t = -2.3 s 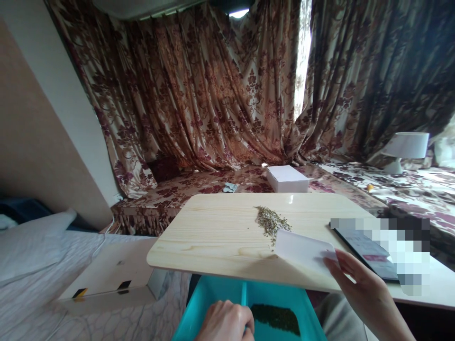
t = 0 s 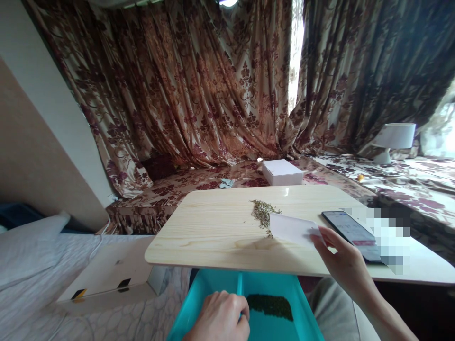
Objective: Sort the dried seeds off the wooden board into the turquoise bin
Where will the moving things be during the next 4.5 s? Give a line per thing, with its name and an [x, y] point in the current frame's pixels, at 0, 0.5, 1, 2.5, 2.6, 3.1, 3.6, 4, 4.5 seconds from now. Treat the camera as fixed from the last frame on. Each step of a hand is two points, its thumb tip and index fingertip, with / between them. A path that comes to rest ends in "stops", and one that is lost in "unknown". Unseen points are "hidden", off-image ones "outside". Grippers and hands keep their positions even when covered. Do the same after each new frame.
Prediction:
white plastic scraper card: [294, 230] [293, 231] [292, 232] [285, 235] [284, 235] [286, 235] [291, 241] [287, 243] [288, 245]

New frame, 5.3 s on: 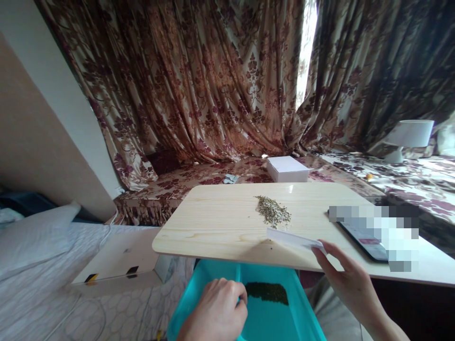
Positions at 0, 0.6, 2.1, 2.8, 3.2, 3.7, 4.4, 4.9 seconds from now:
white plastic scraper card: [294, 240] hidden [299, 228] [285, 229] [285, 236] [285, 231] [283, 248] [301, 231]
turquoise divided bin: [241, 301] [241, 302] [259, 307] [247, 305] [235, 304] [235, 304] [233, 303] [255, 309]
left hand: [237, 300]/[247, 306] [237, 302]/[247, 307] [256, 315]/[266, 323] [242, 307]/[252, 313] [230, 303]/[240, 308] [231, 303]/[241, 309] [230, 302]/[240, 307] [250, 314]/[260, 320]

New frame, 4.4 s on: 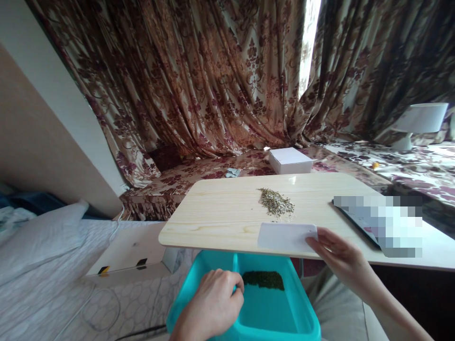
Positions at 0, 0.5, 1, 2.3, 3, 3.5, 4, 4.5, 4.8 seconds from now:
white plastic scraper card: [287, 238] [305, 221] [295, 220] [300, 225] [300, 225] [299, 228] [295, 231] [306, 232] [303, 235]
turquoise divided bin: [239, 291] [260, 296] [263, 296] [261, 298] [259, 296] [258, 281] [253, 285] [278, 298] [301, 311]
left hand: [236, 290]/[245, 295] [256, 301]/[265, 306] [259, 302]/[269, 309] [257, 299]/[267, 307] [255, 299]/[265, 306] [252, 299]/[264, 303] [246, 296]/[256, 301] [276, 305]/[278, 313] [301, 322]/[298, 326]
right hand: [309, 240]/[306, 236] [326, 227]/[322, 222] [317, 225]/[313, 221] [323, 230]/[319, 228] [322, 230]/[318, 227] [322, 235]/[320, 233] [317, 238]/[315, 233] [328, 243]/[324, 236] [323, 239]/[321, 236]

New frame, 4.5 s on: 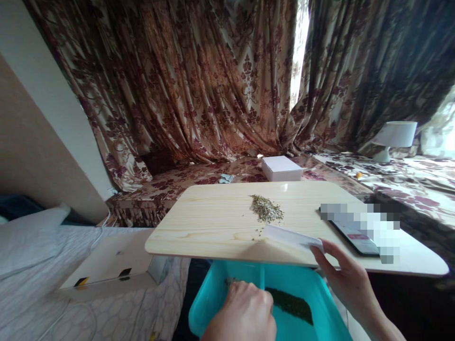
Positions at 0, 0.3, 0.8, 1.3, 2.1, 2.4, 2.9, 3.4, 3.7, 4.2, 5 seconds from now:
white plastic scraper card: [292, 238] [290, 240] [284, 248] [287, 230] [274, 232] [283, 234] [273, 242] [288, 232] [281, 228] [277, 226] [281, 230]
turquoise divided bin: [264, 305] [286, 317] [283, 311] [263, 296] [229, 295] [228, 296] [225, 299] [231, 302] stops
left hand: [262, 313]/[264, 321] [285, 329]/[283, 334] [284, 330]/[281, 333] [259, 318]/[266, 323] [221, 307]/[231, 312] [221, 304]/[232, 311] [218, 304]/[229, 312] [225, 305]/[234, 316] [225, 304]/[236, 313] stops
right hand: [313, 248]/[309, 242] [308, 244]/[306, 241] [304, 254]/[302, 252] [308, 237]/[304, 234] [292, 237]/[290, 237] [300, 241]/[297, 238] [291, 247]/[288, 244] [305, 242]/[302, 237] [300, 233]/[298, 229] [296, 230]/[294, 227] [300, 235]/[297, 232]

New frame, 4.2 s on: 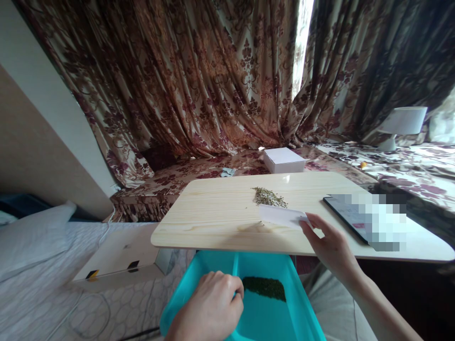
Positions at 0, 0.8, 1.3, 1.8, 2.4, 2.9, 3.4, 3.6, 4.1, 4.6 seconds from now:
white plastic scraper card: [282, 218] [286, 221] [287, 222] [286, 225] [288, 224] [279, 228] [284, 226] [283, 225] [279, 241] hidden
turquoise divided bin: [238, 294] [238, 294] [237, 294] [237, 294] [237, 293] [237, 286] [234, 287] [232, 286] [230, 283] [233, 287]
left hand: [234, 295]/[243, 304] [235, 292]/[243, 301] [235, 292]/[243, 302] [235, 292]/[242, 303] [234, 293]/[242, 303] [233, 292]/[240, 299] [231, 290]/[239, 298] [228, 291]/[236, 298] [224, 291]/[233, 297] [231, 291]/[237, 297]
right hand: [302, 221]/[299, 219] [305, 226]/[302, 223] [306, 226]/[303, 225] [307, 230]/[305, 228] [309, 230]/[306, 228] [300, 234]/[298, 230] [304, 235]/[302, 231] [303, 234]/[300, 230] [300, 245]/[296, 241] unknown

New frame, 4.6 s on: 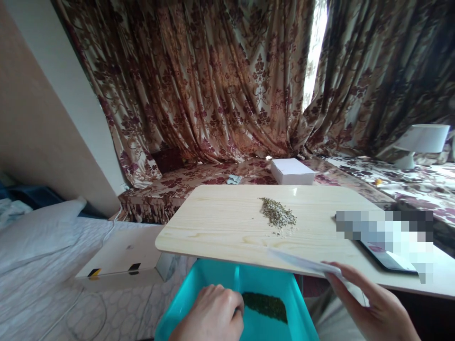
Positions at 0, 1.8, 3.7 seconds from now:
white plastic scraper card: hidden [300, 260] [319, 242]
turquoise divided bin: [237, 304] [291, 310] [313, 316]
left hand: [235, 307]/[241, 315] outside outside

